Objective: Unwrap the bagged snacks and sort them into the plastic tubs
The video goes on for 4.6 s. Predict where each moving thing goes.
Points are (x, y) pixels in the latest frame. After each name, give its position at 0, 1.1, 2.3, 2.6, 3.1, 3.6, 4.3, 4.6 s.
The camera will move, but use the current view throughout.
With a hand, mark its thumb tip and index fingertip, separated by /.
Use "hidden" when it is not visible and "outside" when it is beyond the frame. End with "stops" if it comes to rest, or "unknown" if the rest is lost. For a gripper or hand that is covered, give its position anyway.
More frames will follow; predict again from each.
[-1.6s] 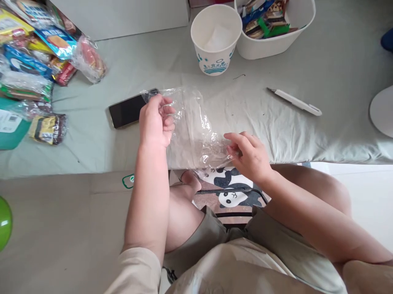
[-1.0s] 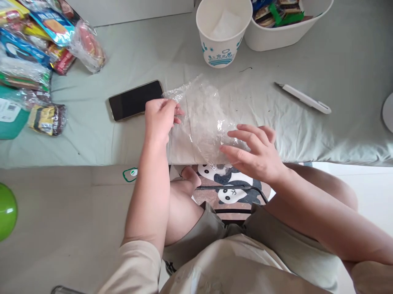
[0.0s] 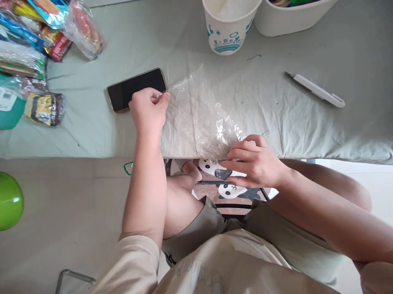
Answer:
clear plastic wrap sheet: (201, 121) (218, 127) stops
left hand: (167, 95)/(165, 100) (218, 90)/(214, 79) (221, 91)/(210, 68) (223, 91)/(206, 64) (222, 92)/(209, 66) stops
right hand: (226, 174)/(224, 166) (270, 133)/(269, 140) (259, 146)/(253, 144) (263, 143)/(259, 148) (253, 155)/(254, 157) (258, 143)/(254, 148) (287, 135)/(274, 137) (268, 134)/(267, 125)

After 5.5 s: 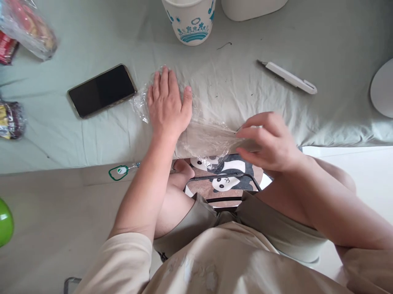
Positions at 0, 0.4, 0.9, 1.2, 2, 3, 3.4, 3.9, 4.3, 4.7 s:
clear plastic wrap sheet: (196, 127) (195, 125) (200, 133) (203, 136) (212, 108) (209, 106) (193, 91) (193, 109) (195, 118) (202, 122)
left hand: (193, 87)/(178, 59) (191, 87)/(175, 62) (207, 105)/(203, 72) (205, 112)/(210, 71) (194, 80)/(198, 93) (195, 109)/(200, 107) (158, 76)/(170, 67) (177, 92)/(174, 96) (173, 89)/(181, 106) (178, 83)/(191, 114)
right hand: (241, 140)/(236, 138) (226, 159)/(226, 162) (220, 116)/(221, 102) (208, 111)/(209, 95) (230, 99)/(242, 69) (235, 119)/(246, 63) (228, 107)/(236, 70) (224, 109)/(224, 101) (221, 103)/(226, 90) (232, 94)/(232, 103)

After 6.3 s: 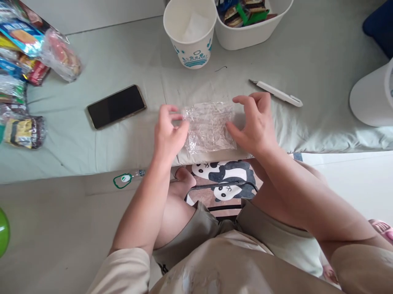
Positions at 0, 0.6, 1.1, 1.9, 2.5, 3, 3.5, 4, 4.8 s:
clear plastic wrap sheet: (209, 127) (210, 126) (209, 127) (204, 110) (217, 116) (213, 125) (210, 127) (218, 143) (208, 127)
left hand: (184, 124)/(177, 113) (205, 132)/(198, 110) (207, 139)/(199, 112) (195, 109)/(190, 113) (207, 119)/(202, 124) (196, 117)/(196, 114) (195, 124)/(193, 116) (202, 135)/(212, 119) (200, 109)/(201, 102)
right hand: (232, 123)/(231, 102) (216, 137)/(217, 112) (218, 118)/(220, 108) (236, 101)/(231, 96) (219, 121)/(221, 119) (227, 114)/(227, 115) (224, 127)/(223, 124) (217, 135)/(213, 132) (201, 158)/(198, 144)

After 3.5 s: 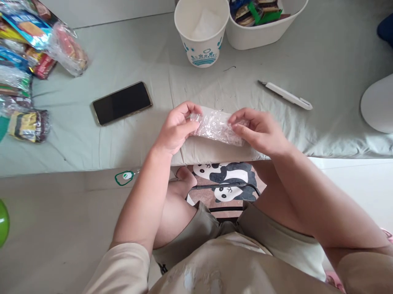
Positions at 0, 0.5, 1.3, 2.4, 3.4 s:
clear plastic wrap sheet: (216, 127) (224, 144) (216, 127) (226, 134) (223, 132)
left hand: (202, 124)/(200, 115) (208, 135)/(220, 119) (208, 108)/(209, 101) (225, 138)/(235, 120) (229, 131)/(225, 123)
right hand: (231, 128)/(229, 124) (225, 135)/(220, 132) (208, 158)/(204, 143) (219, 145)/(225, 148) (228, 128)/(230, 129)

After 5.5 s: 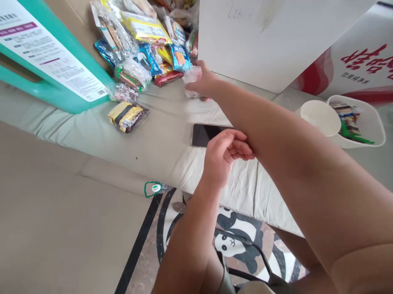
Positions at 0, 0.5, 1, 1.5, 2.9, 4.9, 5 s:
pink snack packets: (193, 80) (262, 124) (327, 191) (341, 185) (324, 177) (297, 180) (299, 180)
clear plastic snack wrapping: (192, 82) (261, 124) (327, 190) (344, 185) (328, 175) (309, 185) (309, 186)
white utility knife: (351, 189) (351, 189) (351, 189) (351, 189) (328, 199) (352, 183) (352, 183)
left hand: (235, 131)/(240, 140) (242, 130)/(231, 126) (318, 179)/(313, 172) (329, 190)/(325, 178) (312, 178)/(307, 177) (256, 142)/(251, 144) (260, 145)/(257, 143)
right hand: (187, 82)/(193, 65) (250, 141)/(266, 110) (333, 211)/(331, 180) (352, 195)/(343, 193) (322, 197)/(312, 204) (337, 203)/(343, 217) (331, 198)/(333, 203)

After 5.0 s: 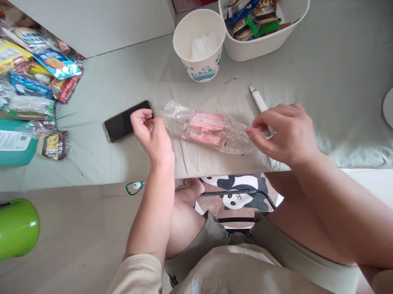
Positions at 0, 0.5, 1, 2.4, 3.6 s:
pink snack packets: (206, 129) (210, 126) (210, 127) (211, 127) (199, 134)
clear plastic snack wrapping: (210, 131) (212, 128) (217, 139) (205, 132) (208, 117)
left hand: (158, 114)/(153, 114) (208, 134)/(206, 121) (188, 124)/(198, 119) (151, 150)/(144, 161) (185, 154)/(182, 135)
right hand: (244, 131)/(253, 135) (232, 123)/(231, 118) (239, 124)/(239, 126) (253, 116)/(242, 110) (198, 158)/(207, 118)

